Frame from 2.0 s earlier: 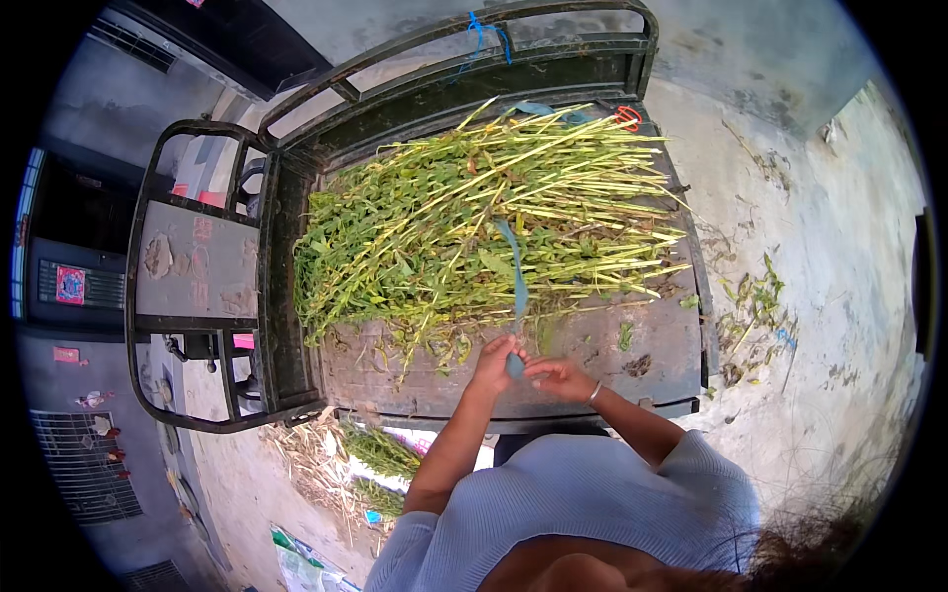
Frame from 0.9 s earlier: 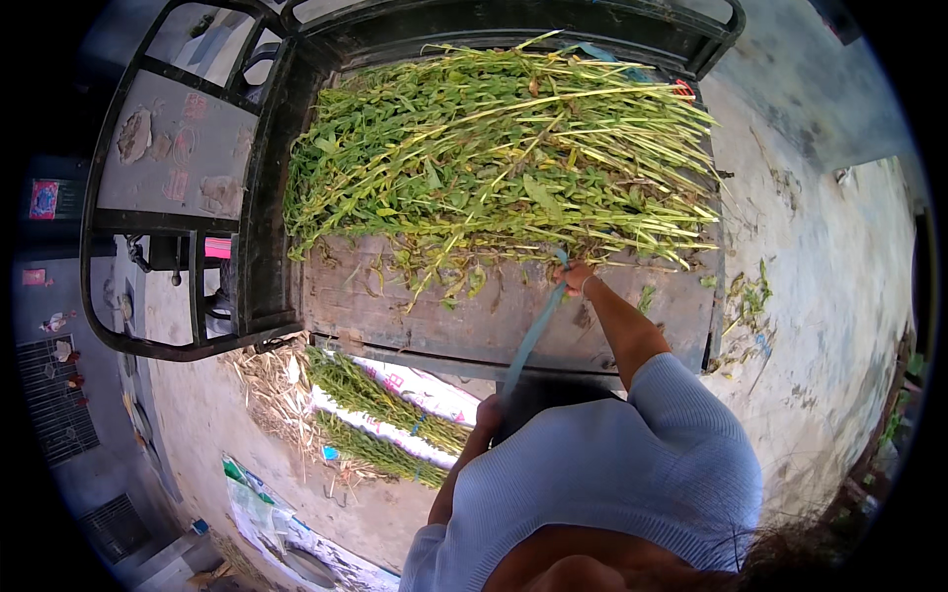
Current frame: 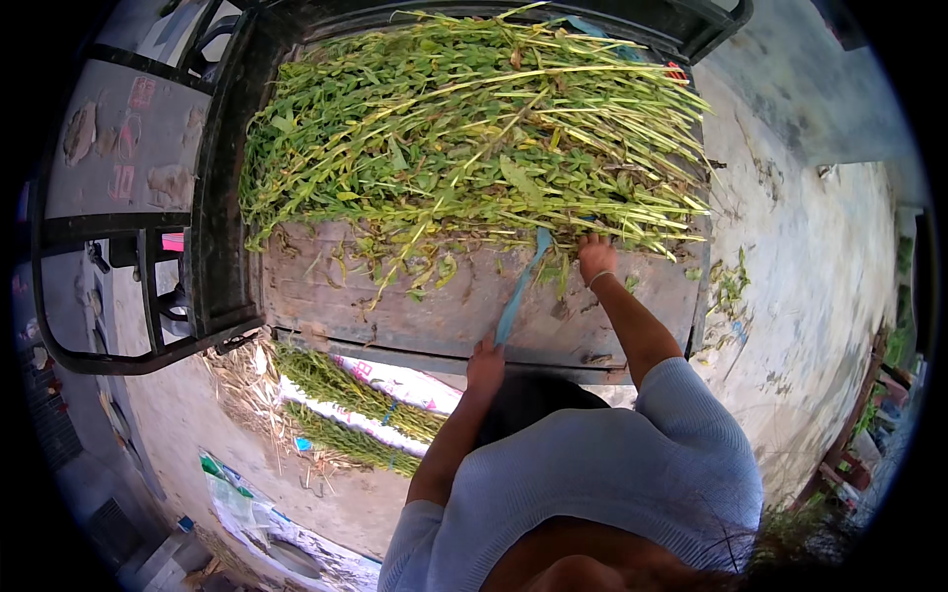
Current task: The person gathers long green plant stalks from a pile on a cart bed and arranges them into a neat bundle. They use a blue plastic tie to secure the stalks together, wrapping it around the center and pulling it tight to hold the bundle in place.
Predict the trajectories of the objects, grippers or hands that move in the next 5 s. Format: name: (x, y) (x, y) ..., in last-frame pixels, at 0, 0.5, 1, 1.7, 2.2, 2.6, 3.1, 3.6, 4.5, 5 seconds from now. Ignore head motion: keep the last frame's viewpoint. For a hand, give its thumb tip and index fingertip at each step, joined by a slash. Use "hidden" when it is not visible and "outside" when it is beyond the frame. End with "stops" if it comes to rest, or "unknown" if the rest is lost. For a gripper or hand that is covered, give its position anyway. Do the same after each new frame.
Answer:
thin green stalk: hidden (547, 218) (530, 280) (497, 325) stops
short yellow-green stalk: hidden hidden hidden (464, 252) (464, 252) (447, 237) (475, 265) (495, 318) stops
green stalk with pods: hidden hidden hidden hidden hidden hidden hidden hidden (472, 110) outside
left hand: (500, 360)/(499, 347) (516, 353)/(515, 326) (506, 333)/(496, 312) (456, 311)/(461, 313) (465, 322)/(466, 327) (454, 331)/(453, 328) (490, 337)/(490, 331) (488, 358)/(486, 355) (444, 372)/(446, 371) (450, 339)/(452, 340)
right hand: (587, 253)/(587, 246) (598, 221)/(605, 213) (588, 317)/(588, 300) (570, 322)/(566, 313) (542, 273)/(544, 258) (486, 240)/(490, 235) (541, 282)/(539, 279) (556, 325)/(558, 324) (523, 131)/(508, 114) outside

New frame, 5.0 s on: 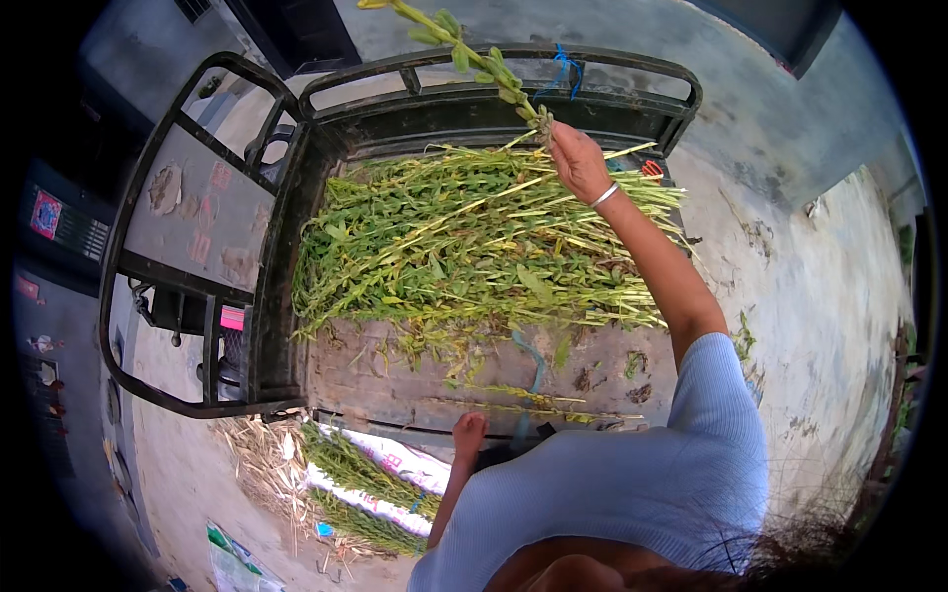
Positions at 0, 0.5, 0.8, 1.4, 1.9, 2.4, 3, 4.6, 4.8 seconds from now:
green stalk with pods: (496, 74) (499, 392) (524, 404) (498, 399) stops
long thick green stalk: hidden hidden hidden hidden (540, 295) (537, 302) (551, 356) (555, 379) (545, 383)
left hand: (480, 417)/(482, 418) (466, 407)/(475, 403) (455, 465)/(455, 465) (457, 497)/(455, 497) (458, 490)/(456, 486) (462, 466)/(461, 465) (503, 356)/(512, 352) (513, 363)/(513, 369) (510, 368)/(511, 372)
right hand: (549, 145)/(544, 129) (533, 401)/(527, 394) (551, 417)/(549, 413) (532, 405)/(528, 396) (590, 299)/(590, 279) (605, 310)/(618, 306) (617, 377)/(624, 362) (648, 393)/(637, 402) (631, 402)/(625, 412)

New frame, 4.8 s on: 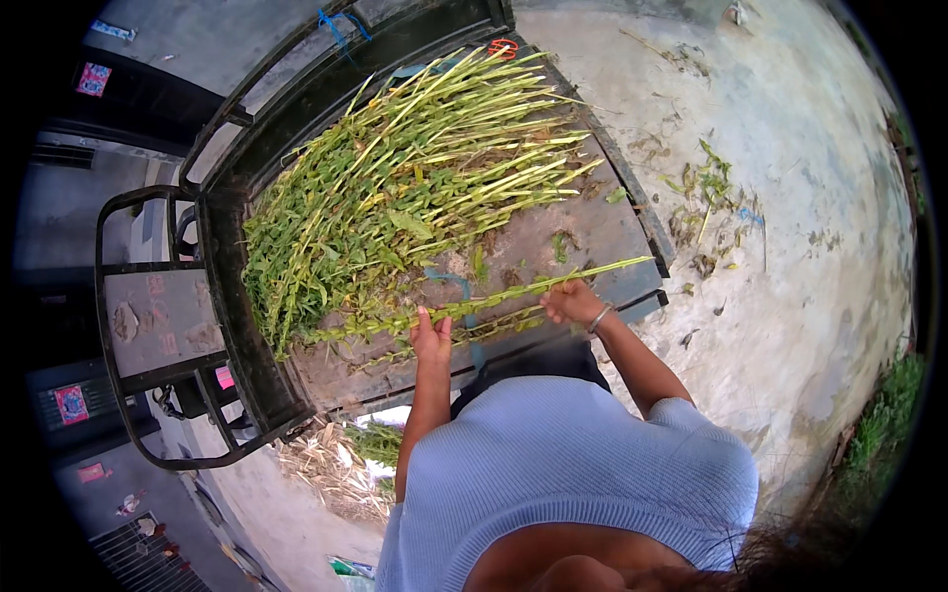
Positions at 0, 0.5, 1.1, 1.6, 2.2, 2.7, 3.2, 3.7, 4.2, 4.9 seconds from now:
long thick green stalk: (467, 306) (459, 337) (440, 353) (450, 354) stops
bunch of long podded stalks: hidden hidden hidden hidden hidden hidden hidden hidden (355, 182) (343, 214)
left hand: (420, 308)/(425, 311) (421, 334)/(423, 335) (433, 353)/(438, 351) (429, 379)/(440, 382) (453, 398)/(456, 401) (459, 431)/(466, 436) (469, 425)/(472, 428) (450, 393)/(456, 395) (442, 359)/(446, 363) (444, 398)/(447, 399)
right hand: (545, 294)/(546, 306) (653, 315)/(657, 282) (587, 316)/(591, 310) (557, 316)/(559, 302) (553, 312)/(552, 289) (502, 184)/(482, 162) (492, 178)/(475, 161) (487, 155)/(482, 145) (521, 177)/(510, 159) (423, 176)/(411, 149)

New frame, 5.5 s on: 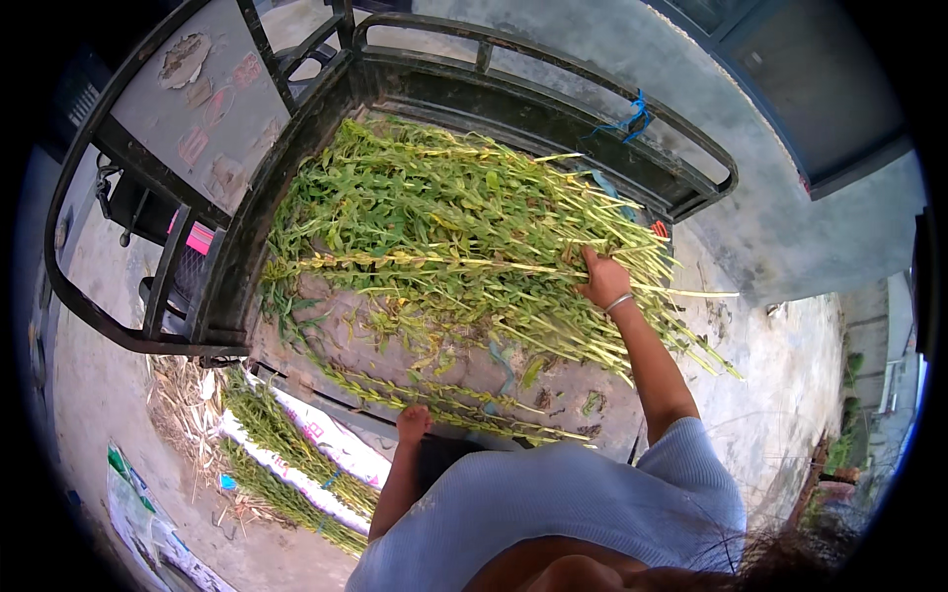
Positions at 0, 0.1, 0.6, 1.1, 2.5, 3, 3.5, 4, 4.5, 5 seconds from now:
bunch of long podded stalks: (496, 266) (499, 280) (502, 313) (519, 362) (615, 384) (609, 389) (602, 394) (592, 387) (602, 388) (600, 384)
left hand: (427, 409)/(429, 411) (436, 399)/(438, 402) (537, 382)/(546, 375) (592, 394)/(599, 385) (600, 373)/(604, 357) (593, 371)/(596, 367) (583, 359)/(587, 365) (586, 366)/(587, 370) (585, 358)/(586, 359) (582, 348)/(583, 354)
right hand: (578, 291)/(585, 255) (582, 300)/(589, 260) (574, 330)/(583, 294) (593, 365)/(592, 346) (644, 409)/(644, 408) (674, 450)/(674, 445) (691, 481)/(689, 480) (683, 466)/(682, 469) (695, 466)/(688, 464) (668, 486)/(669, 490)

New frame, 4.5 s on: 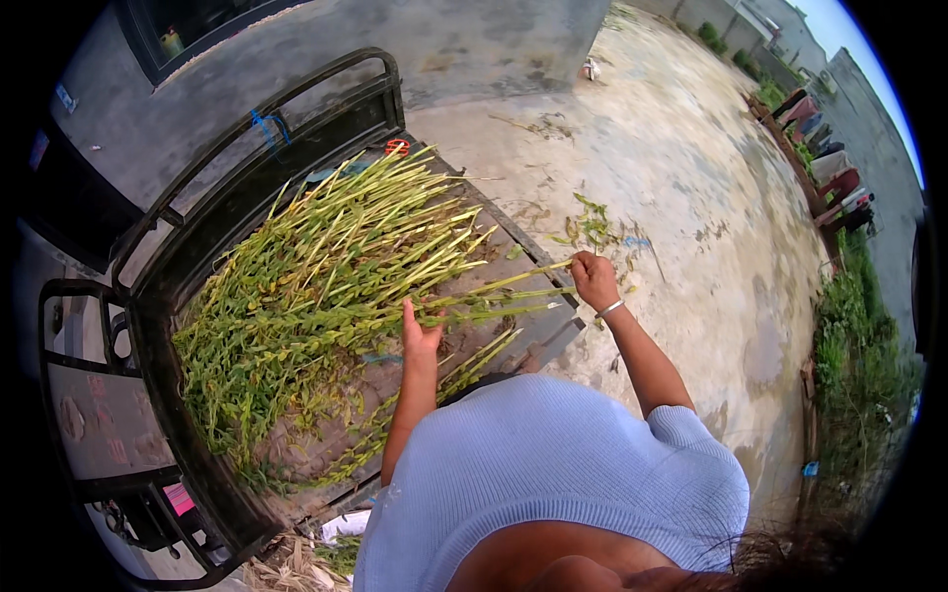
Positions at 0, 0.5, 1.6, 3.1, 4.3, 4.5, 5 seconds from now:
bunch of long podded stalks: (403, 314) (394, 314) (361, 325) (371, 323) (410, 426) (413, 429) (406, 432)
left hand: (401, 300)/(412, 297) (392, 297)/(405, 296) (380, 307)/(398, 306) (393, 312)/(409, 300) (365, 425)/(378, 411) (373, 428)/(386, 417) (380, 452)/(388, 456)
right hand: (575, 261)/(571, 266) (579, 299)/(586, 300) (523, 296)/(513, 299) (522, 307)/(520, 294) (520, 345)/(517, 342) (518, 349)/(516, 347) (508, 349)/(506, 343)

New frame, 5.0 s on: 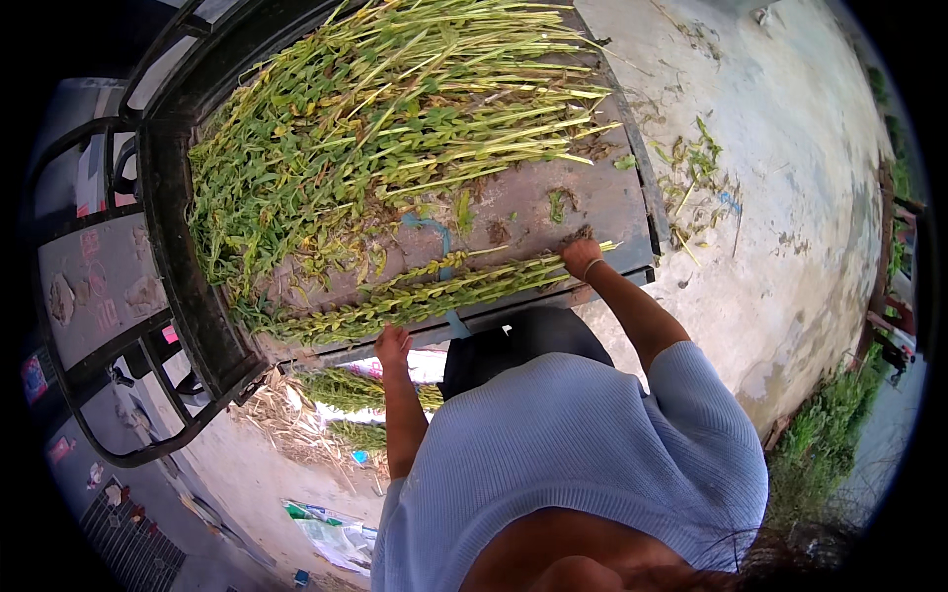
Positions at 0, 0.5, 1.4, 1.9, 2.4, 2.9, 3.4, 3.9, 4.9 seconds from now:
bunch of long podded stalks: (422, 297) (399, 307) stops
handful of leafy green stalks: hidden hidden (363, 172) (343, 226) (341, 246) (358, 234) (371, 250) (375, 250) (400, 218)
stalk with yellowing leaves: hidden hidden hidden hidden hidden (341, 123) (290, 111) (347, 144) hidden
left hand: (387, 321)/(394, 325) (390, 373)/(394, 367) (433, 216)/(438, 212) (411, 215)/(431, 197) (398, 226)/(412, 210) (433, 226)/(442, 225) (468, 246)/(479, 233) (473, 254)/(479, 247) (473, 228)/(485, 218)
right hand: (567, 262)/(568, 254) (555, 256)/(558, 235) (456, 143)/(447, 133) (437, 206)/(453, 199) (402, 162)/(414, 153) (425, 114)/(417, 94) (385, 47)/(383, 47) (468, 161)/(496, 159) (510, 114)/(509, 109)

